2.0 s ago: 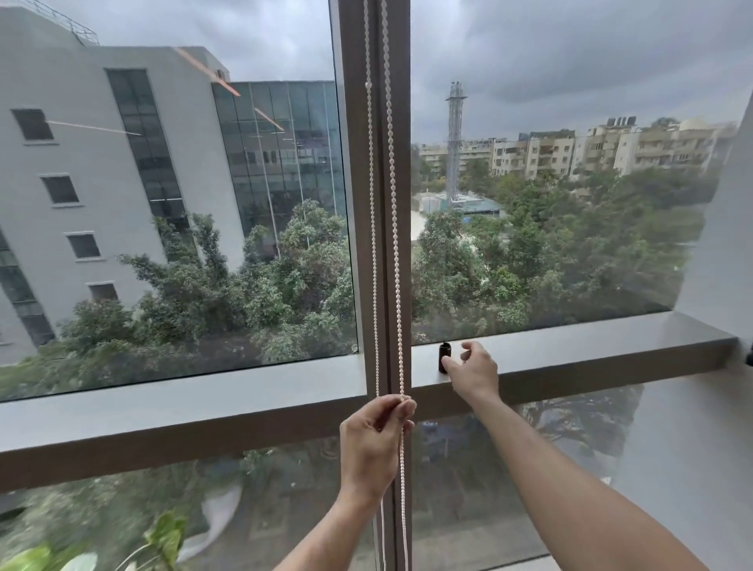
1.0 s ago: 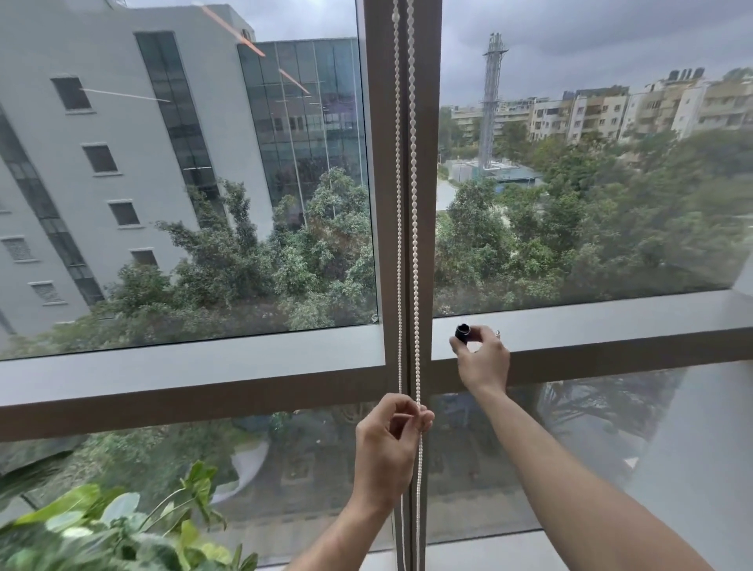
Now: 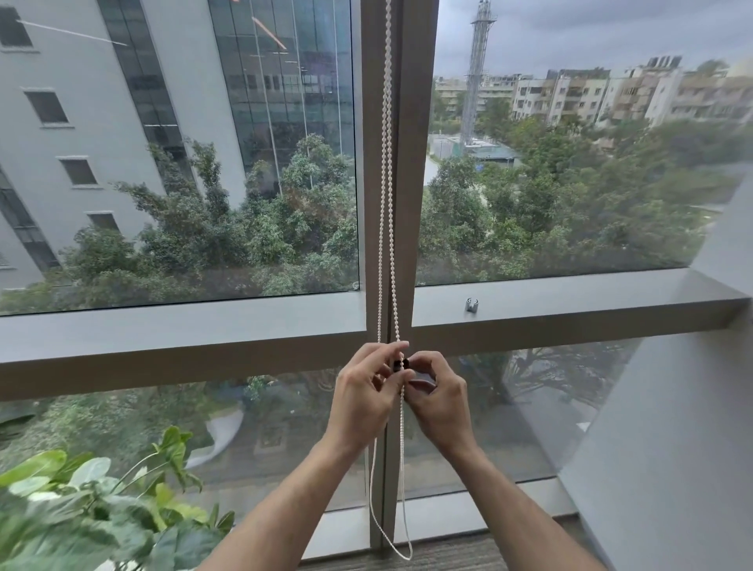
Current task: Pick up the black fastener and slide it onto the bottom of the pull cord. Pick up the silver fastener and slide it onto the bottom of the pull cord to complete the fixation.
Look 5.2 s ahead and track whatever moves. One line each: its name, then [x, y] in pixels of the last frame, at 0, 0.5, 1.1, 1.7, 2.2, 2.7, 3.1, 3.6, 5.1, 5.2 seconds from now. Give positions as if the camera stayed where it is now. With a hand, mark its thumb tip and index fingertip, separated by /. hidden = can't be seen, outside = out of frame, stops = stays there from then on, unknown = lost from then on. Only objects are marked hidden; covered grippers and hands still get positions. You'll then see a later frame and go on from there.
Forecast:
black cord fastener: [400, 365] [396, 366] [400, 369] [405, 368] [405, 376] [401, 376] [396, 376] [396, 382] [392, 396] [393, 396]
silver clip fastener: [471, 306] [471, 306] [471, 306] [471, 306] [476, 304] [451, 325] [418, 361] [413, 381] [386, 395] [386, 394]
left hand: [412, 372]/[410, 342] [410, 380]/[403, 341] [411, 385]/[404, 351] [418, 381]/[410, 350] [417, 392]/[411, 360] [415, 390]/[408, 357] [412, 390]/[404, 357] [413, 395]/[405, 362] [406, 406]/[408, 367] [407, 406]/[410, 368]
right hand: [399, 378]/[406, 366] [398, 382]/[406, 367] [402, 387]/[409, 371] [465, 322]/[472, 314] [462, 306]/[475, 302] [437, 325]/[448, 331] [412, 363]/[409, 347] [417, 374]/[410, 362] [408, 377]/[393, 365] [410, 376]/[394, 365]

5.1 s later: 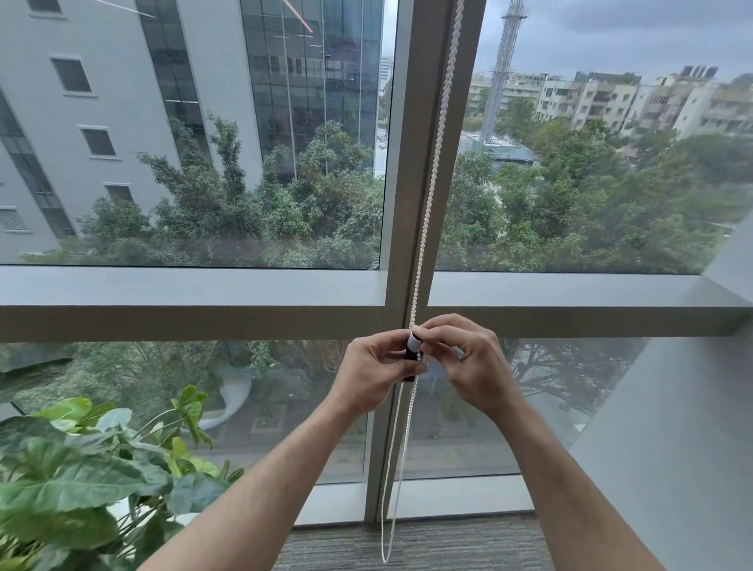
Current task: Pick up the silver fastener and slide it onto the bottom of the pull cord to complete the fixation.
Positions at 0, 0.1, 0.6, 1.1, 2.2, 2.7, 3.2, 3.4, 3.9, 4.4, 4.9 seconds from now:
black cord fastener: [411, 358] [412, 358] [414, 357] [414, 361] [415, 353] [412, 358] [419, 360] [419, 360] [430, 362] [426, 384] [432, 429]
silver clip fastener: [414, 344] [414, 344] [416, 344] [418, 349] [424, 353] [421, 358] [430, 360] [425, 360] [427, 362] [424, 384] [426, 427]
white beaded pull cord: [416, 294] [415, 293] [416, 292] [421, 297] [413, 299] [412, 301] [422, 300] [421, 301] [413, 304] [409, 308] [415, 334]
left hand: [423, 368]/[428, 333] [424, 368]/[430, 334] [427, 365]/[431, 333] [426, 371]/[431, 341] [424, 361]/[422, 336] [420, 364]/[419, 342] [429, 370]/[432, 345] [428, 367]/[432, 346] [421, 374]/[420, 342] [415, 368]/[411, 350] [412, 397]/[409, 376]
right hand: [427, 342]/[415, 329] [429, 342]/[415, 329] [430, 343]/[419, 327] [431, 349]/[419, 336] [433, 348]/[428, 343] [427, 356]/[422, 352] [434, 355]/[416, 351] [429, 359]/[413, 349] [415, 369]/[431, 341] [410, 389]/[419, 372] [408, 433]/[419, 420]

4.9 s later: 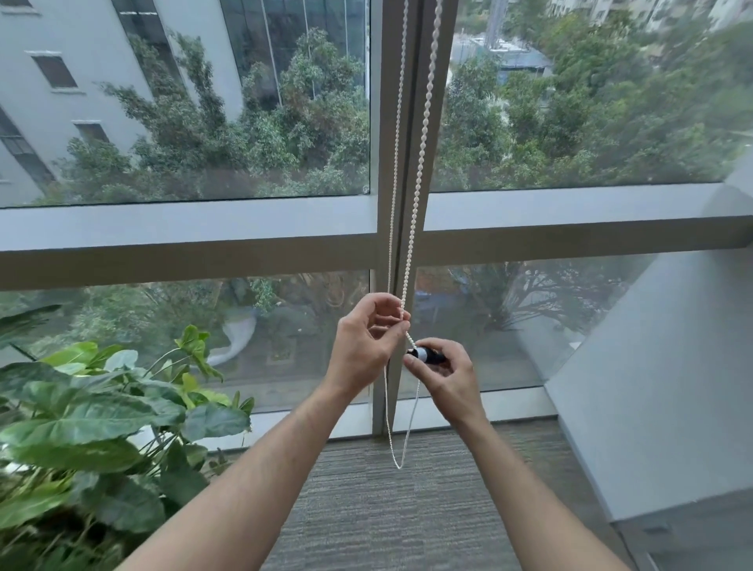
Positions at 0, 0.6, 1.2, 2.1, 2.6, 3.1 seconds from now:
black cord fastener: [428, 354] [432, 409] [418, 459] [391, 476] [385, 479] hidden
silver clip fastener: [421, 353] [421, 402] [409, 454] [389, 467] hidden hidden
white beaded pull cord: [408, 259] [416, 304] [400, 352] [382, 392] [389, 396] [396, 386]
left hand: [407, 324]/[402, 303] [417, 380]/[416, 374] [401, 408]/[398, 405] [382, 443]/[381, 440] [387, 442]/[388, 439] [388, 445]/[389, 442]
right hand: [404, 359]/[415, 346] [409, 411]/[416, 401] [404, 463]/[411, 452] [383, 470]/[384, 468] [382, 464]/[378, 465] [377, 463]/[374, 462]

